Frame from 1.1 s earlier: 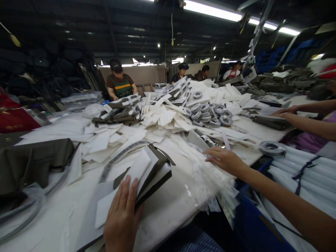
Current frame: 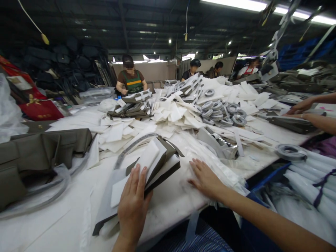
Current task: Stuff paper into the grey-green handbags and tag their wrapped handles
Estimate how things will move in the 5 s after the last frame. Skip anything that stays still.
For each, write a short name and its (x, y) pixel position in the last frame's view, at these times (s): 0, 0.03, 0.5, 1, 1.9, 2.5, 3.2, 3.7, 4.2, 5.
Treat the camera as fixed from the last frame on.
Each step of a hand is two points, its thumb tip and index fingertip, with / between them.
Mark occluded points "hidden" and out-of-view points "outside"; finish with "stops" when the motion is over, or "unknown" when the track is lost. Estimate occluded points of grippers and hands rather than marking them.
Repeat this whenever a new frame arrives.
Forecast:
grey-green handbag with white foam padding: (144, 172) (145, 172) (142, 170) (145, 172) (153, 180) (156, 179) (151, 174) stops
translucent plastic strip: (194, 213) (193, 213) (186, 208) (184, 202) (184, 216) (186, 209) (171, 156) (170, 173) (174, 180) (174, 180)
left hand: (145, 186)/(144, 169) (145, 186)/(144, 169) (142, 185)/(139, 168) (145, 187)/(150, 168) (163, 193)/(169, 181) (165, 197)/(171, 186) (154, 188)/(163, 177) (158, 190)/(164, 176) (168, 195)/(172, 176) (168, 193)/(172, 176)
right hand: (188, 181)/(188, 165) (186, 181)/(187, 165) (171, 172)/(165, 164) (168, 185)/(164, 172) (171, 154)/(168, 154) (165, 154)/(168, 152) (169, 152)/(167, 152) (179, 183)/(170, 180) (183, 193)/(174, 186) (179, 162)/(176, 162)

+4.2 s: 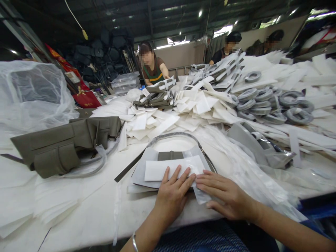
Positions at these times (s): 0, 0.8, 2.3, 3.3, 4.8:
translucent plastic strip: (198, 181) (197, 179) (205, 206) (198, 185) (204, 223)
right hand: (209, 197)/(198, 187) (205, 161)/(201, 160) (222, 249)/(212, 240) (205, 194)/(197, 193) (218, 236)/(201, 235)

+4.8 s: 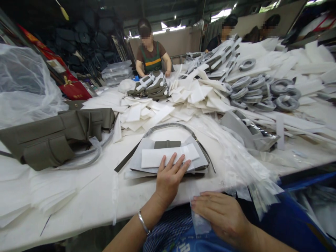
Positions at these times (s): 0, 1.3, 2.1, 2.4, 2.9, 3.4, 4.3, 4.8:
translucent plastic strip: (195, 200) (188, 154) (189, 154) (189, 153) (188, 153) (189, 160) (188, 154) (187, 153)
right hand: (207, 208)/(192, 209) (207, 140)/(203, 135) (278, 110)/(275, 122) (283, 145)/(281, 148) (253, 159)/(249, 161) (187, 154)/(187, 156) (183, 153)/(185, 145) (184, 136)/(184, 134)

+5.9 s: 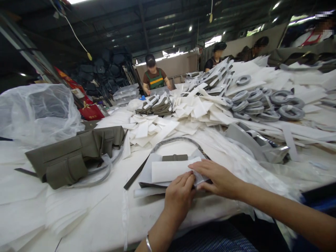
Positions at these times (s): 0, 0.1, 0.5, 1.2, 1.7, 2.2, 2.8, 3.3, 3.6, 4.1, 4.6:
grey-green handbag with white foam padding: (175, 170) (176, 170) (179, 160) (173, 157) (175, 159) (172, 156) (169, 152) (178, 144) (196, 168) (189, 171) (189, 172)
translucent plastic strip: (198, 174) (198, 180) (200, 157) (185, 143) (190, 147) (187, 145) (180, 139) (194, 129) (216, 165) hidden hidden
translucent plastic strip: hidden hidden hidden hidden (246, 174) (227, 186) (207, 207) (201, 217) (197, 228) (196, 215) (182, 179)
left hand: (193, 186)/(197, 176) (192, 188)/(196, 176) (169, 182)/(175, 169) (166, 183)/(164, 170) (165, 183)/(166, 171) (163, 182)/(161, 170) (161, 179)/(155, 167) (169, 171)/(168, 159) (186, 194)/(191, 185) (185, 196)/(190, 189) (185, 195)/(190, 189)
right hand: (197, 185)/(188, 167) (202, 195)/(190, 173) (213, 163)/(205, 161) (189, 184)/(190, 180) (249, 161)/(246, 162) (220, 185)/(222, 186) (178, 188)/(172, 169) (185, 209)/(176, 187) (195, 224)/(188, 216) (169, 147)/(171, 146) (160, 139)/(164, 140)

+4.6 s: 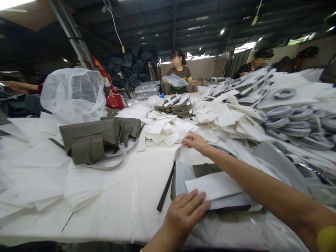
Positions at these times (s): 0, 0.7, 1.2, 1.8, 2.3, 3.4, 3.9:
grey-green handbag with white foam padding: (211, 184) (219, 185) (221, 183) (221, 184) (220, 182) (215, 180) (216, 182)
translucent plastic strip: hidden (246, 186) (248, 187) (249, 189) (248, 187) (240, 181) (241, 180)
translucent plastic strip: (197, 189) (195, 195) (200, 215) (201, 218) (207, 241) (198, 194) (198, 189)
left hand: (203, 209)/(209, 204) (199, 208)/(203, 199) (190, 206)/(201, 193) (186, 209)/(201, 193) (187, 206)/(202, 193) (195, 211)/(199, 205) (193, 207)/(201, 192)
right hand: (180, 140)/(183, 142) (201, 197)/(196, 199) (213, 227)/(208, 229) (212, 239)/(203, 240) outside (192, 180)/(192, 182) (199, 175)/(195, 170)

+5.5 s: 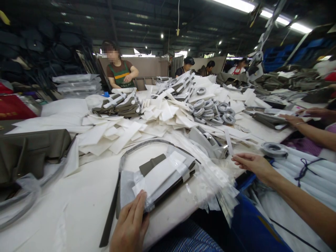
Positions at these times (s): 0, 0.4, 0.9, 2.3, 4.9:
grey-green handbag with white foam padding: (156, 176) (156, 176) (150, 179) (153, 180) hidden
right hand: (236, 154)/(233, 157) (241, 158)/(237, 157) (157, 188)/(160, 185) (137, 186)/(130, 170) (251, 122)/(250, 121)

